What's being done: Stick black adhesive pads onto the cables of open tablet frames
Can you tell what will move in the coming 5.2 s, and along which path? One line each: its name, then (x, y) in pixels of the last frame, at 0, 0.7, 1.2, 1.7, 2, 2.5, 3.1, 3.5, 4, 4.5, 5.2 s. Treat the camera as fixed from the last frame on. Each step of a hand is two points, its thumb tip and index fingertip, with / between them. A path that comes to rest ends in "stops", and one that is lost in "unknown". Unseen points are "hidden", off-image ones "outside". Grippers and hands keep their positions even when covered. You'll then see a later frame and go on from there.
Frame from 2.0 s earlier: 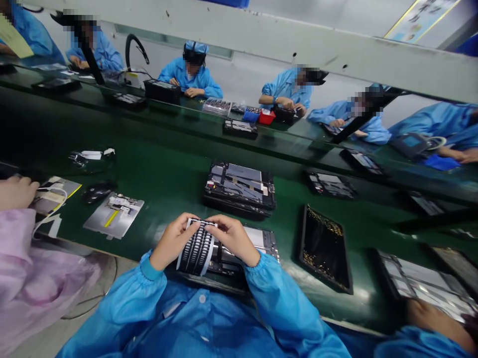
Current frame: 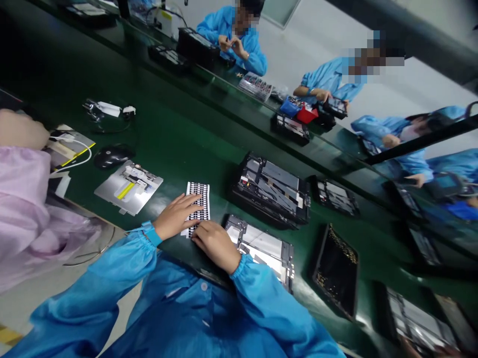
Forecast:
left hand: (197, 220)/(203, 209) (199, 217)/(203, 203) (202, 214)/(207, 201) (235, 264)/(238, 259) (243, 270)/(242, 268) (242, 271)/(241, 269) (242, 271)/(241, 271) (244, 270)/(244, 272) (247, 271)/(248, 273) (246, 270)/(248, 274) (217, 238)/(222, 238)
right hand: (192, 238)/(193, 239) (192, 231)/(192, 225) (189, 271)/(188, 268) (255, 288)/(250, 282) (254, 284)/(246, 276) (252, 281)/(245, 275) (251, 279)/(246, 275) (253, 280)/(248, 275) (254, 279)/(253, 276) (255, 279)/(252, 274) (248, 293)/(248, 273)

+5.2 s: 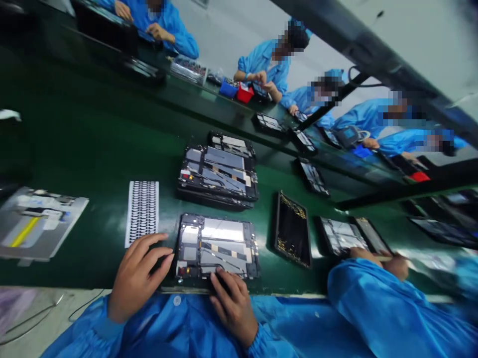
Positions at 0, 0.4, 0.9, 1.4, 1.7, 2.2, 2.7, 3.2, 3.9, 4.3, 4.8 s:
left hand: (167, 256)/(172, 254) (141, 246)/(150, 238) (142, 246)/(153, 235) (213, 279)/(221, 271) (242, 277)/(244, 274) (243, 276)/(242, 279) (245, 277)/(245, 277) stops
right hand: (218, 299)/(213, 278) (169, 252)/(169, 252) (152, 255)/(153, 254) (261, 283)/(256, 280) (257, 282)/(254, 280) (251, 279)/(247, 277) (252, 279)/(245, 275) (257, 280)/(253, 276) (256, 279)/(250, 276) (257, 287)/(254, 275) (257, 289)/(258, 276)

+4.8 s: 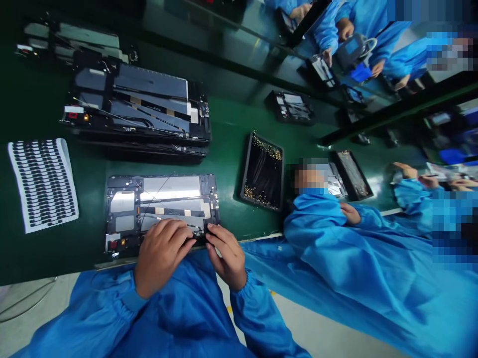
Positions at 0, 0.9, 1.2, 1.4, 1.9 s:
left hand: (192, 238)/(191, 237) (193, 237)/(193, 239) (193, 237)/(193, 237) (189, 241)/(190, 238) (128, 245)/(97, 213)
right hand: (209, 246)/(204, 235) (205, 239)/(200, 235) (206, 246)/(200, 237) (203, 249)/(197, 235) (200, 238)/(210, 213)

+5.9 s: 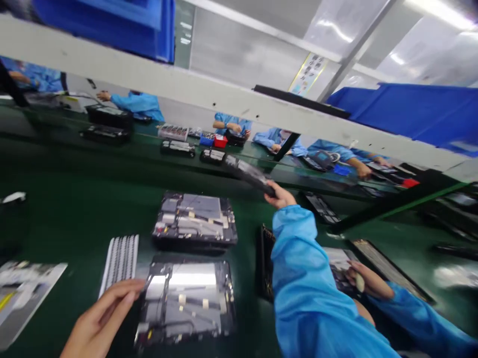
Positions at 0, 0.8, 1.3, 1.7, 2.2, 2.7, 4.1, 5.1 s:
open tablet frame with cables: (249, 175) (194, 313) (190, 305) stops
left hand: (131, 302)/(139, 293) (140, 345)/(142, 310) (107, 313)/(125, 289) (108, 313)/(126, 290) (127, 345)/(131, 333) (173, 357)/(174, 352) (178, 350)/(180, 353) (119, 314)/(129, 297)
right hand: (267, 178)/(266, 181) (230, 322)/(241, 300) (117, 316)/(120, 318) (115, 310)/(118, 309) outside outside/(185, 356) (191, 355)/(188, 353) outside/(168, 339)

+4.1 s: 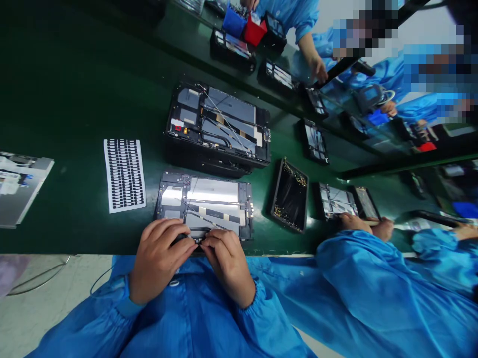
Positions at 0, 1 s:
left hand: (193, 242)/(194, 244) (124, 213)/(133, 200)
right hand: (204, 245)/(201, 244) (191, 252)/(184, 235)

